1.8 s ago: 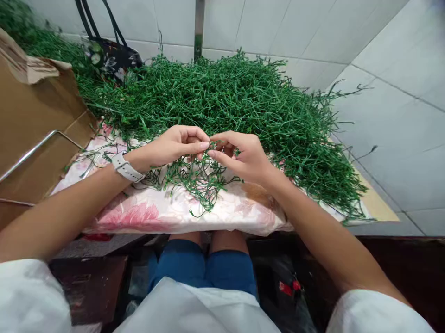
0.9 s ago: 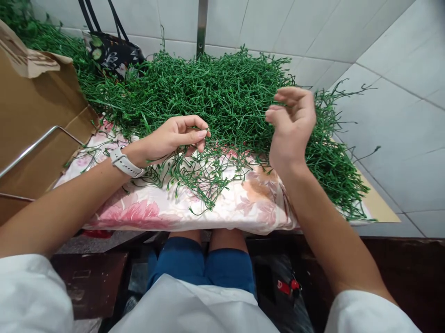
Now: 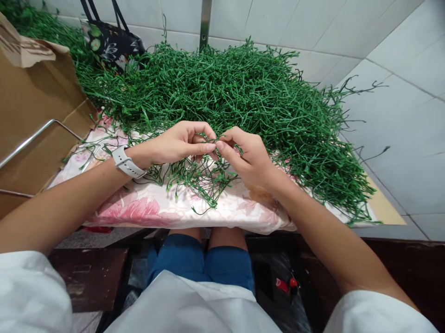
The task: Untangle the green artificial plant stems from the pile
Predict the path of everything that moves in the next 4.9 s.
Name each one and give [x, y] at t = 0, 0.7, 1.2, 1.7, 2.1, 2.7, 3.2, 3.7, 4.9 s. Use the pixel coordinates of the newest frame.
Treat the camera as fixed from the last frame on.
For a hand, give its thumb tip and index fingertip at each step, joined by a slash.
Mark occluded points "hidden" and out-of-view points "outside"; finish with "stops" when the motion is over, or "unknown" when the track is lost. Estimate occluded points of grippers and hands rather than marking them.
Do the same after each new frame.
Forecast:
tangled bunch of green artificial stems: [204, 172] [203, 172] [203, 170] [192, 160] [195, 159] [198, 159] [201, 170] [201, 179] [190, 198]
left hand: [223, 153]/[212, 147] [225, 154]/[212, 145] [223, 135]/[202, 126] [203, 116]/[194, 109] [193, 125]/[202, 113] [204, 135]/[207, 119] [215, 153]/[220, 140] [200, 167]/[210, 155] [199, 183]/[186, 179]
right hand: [216, 144]/[222, 154] [211, 151]/[221, 155] [222, 139]/[227, 150] [255, 113]/[255, 136] [263, 102]/[244, 107] [259, 96]/[247, 121] [212, 151]/[209, 151] [221, 163]/[226, 171] [228, 180]/[251, 182]

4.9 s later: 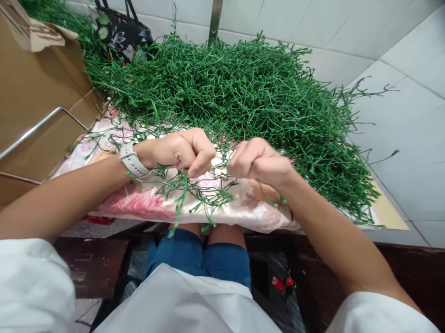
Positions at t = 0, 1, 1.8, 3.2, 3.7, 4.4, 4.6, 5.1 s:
tangled bunch of green artificial stems: [196, 191] [206, 170] [212, 167] [208, 157] [203, 163] [202, 174] [203, 182] [197, 174]
left hand: [206, 177]/[193, 172] [227, 151]/[224, 150] [237, 147]/[227, 144] [208, 112]/[220, 114] [225, 141]/[218, 130] [222, 169]/[212, 157] [223, 178]/[212, 163] [222, 161]/[205, 148]
right hand: [235, 175]/[258, 179] [220, 136]/[221, 140] [246, 112]/[251, 123] unknown

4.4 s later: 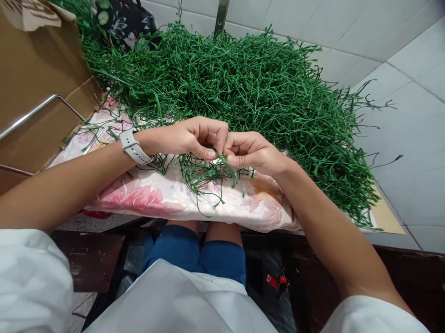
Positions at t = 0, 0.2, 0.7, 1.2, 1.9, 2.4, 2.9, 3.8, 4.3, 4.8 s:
tangled bunch of green artificial stems: [204, 171] [205, 179] [199, 171] [206, 152] hidden hidden hidden hidden hidden hidden
small clump of green artificial stems: hidden hidden hidden [252, 119] [276, 115] [263, 120] [229, 136] [197, 85] [220, 116] [232, 127]
left hand: [225, 166]/[215, 154] [227, 175]/[215, 160] [225, 158]/[208, 144] [233, 122]/[202, 130] [248, 185]/[235, 190] [195, 78]/[199, 65] [241, 132]/[222, 136] [202, 54]/[188, 76] [236, 102]/[216, 114] [241, 123]/[223, 129]
right hand: [225, 163]/[233, 159] [229, 173]/[235, 167] [225, 142]/[233, 140] [231, 123]/[245, 126] [282, 84]/[289, 100] [267, 97]/[273, 104] [230, 132]/[236, 134] [305, 76]/[300, 88] [286, 93]/[282, 93] [226, 137]/[233, 145]

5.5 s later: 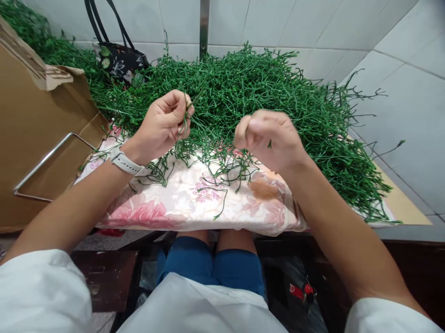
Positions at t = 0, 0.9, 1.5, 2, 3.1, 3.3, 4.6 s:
small clump of green artificial stems: [189, 113] [215, 145] [182, 113] [208, 135] [186, 112] [180, 112] hidden
left hand: [199, 102]/[184, 114] [224, 132]/[211, 140] [194, 108]/[182, 109] [222, 132]/[207, 135] [197, 104]/[185, 109] [189, 90]/[180, 103] [221, 141]/[219, 128]
right hand: [251, 121]/[252, 137] [206, 158]/[220, 159] [236, 119]/[235, 129] [215, 136]/[220, 146] [246, 123]/[250, 123] [245, 129]/[255, 107] [220, 146]/[215, 146]

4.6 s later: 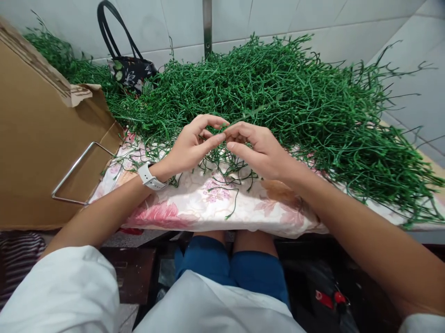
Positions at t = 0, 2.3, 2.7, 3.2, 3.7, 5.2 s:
leafy tangle of green artificial stems: [224, 141] [208, 123] [225, 146] [221, 149] [224, 156] [219, 124]
left hand: [228, 140]/[226, 127] [212, 110]/[202, 123] [235, 139]/[222, 143] [234, 140]/[219, 145] [231, 161]/[212, 154] [219, 126]/[209, 124]
right hand: [228, 145]/[223, 145] [259, 104]/[265, 101] [223, 145]/[227, 142] [227, 143]/[238, 151] [234, 158]/[246, 168] [246, 114]/[251, 116]

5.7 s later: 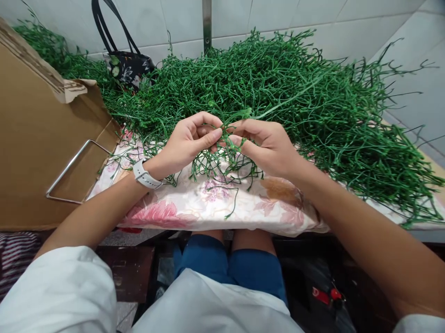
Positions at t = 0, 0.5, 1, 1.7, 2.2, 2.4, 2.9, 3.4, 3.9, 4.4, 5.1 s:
leafy tangle of green artificial stems: [225, 141] [228, 141] [232, 148] [231, 157] [258, 139] [253, 135] [236, 142] [236, 145] [254, 132] [265, 115] [258, 114]
left hand: [231, 134]/[217, 131] [234, 147]/[223, 139] [236, 154]/[226, 148] [236, 167]/[222, 152] [217, 138]/[209, 127] [220, 126]/[215, 122] [231, 152]/[223, 153] [237, 148]/[219, 155] [187, 87]/[178, 113] [218, 108]/[206, 122] [230, 161]/[223, 162]
right hand: [225, 143]/[225, 144] [226, 143]/[230, 149] [228, 151]/[242, 159] [231, 166]/[240, 168] [259, 136]/[267, 139] [250, 135]/[252, 137] [230, 155]/[235, 157] [232, 157]/[241, 160] [238, 150]/[252, 157] [266, 112]/[276, 121] [259, 108]/[265, 115]

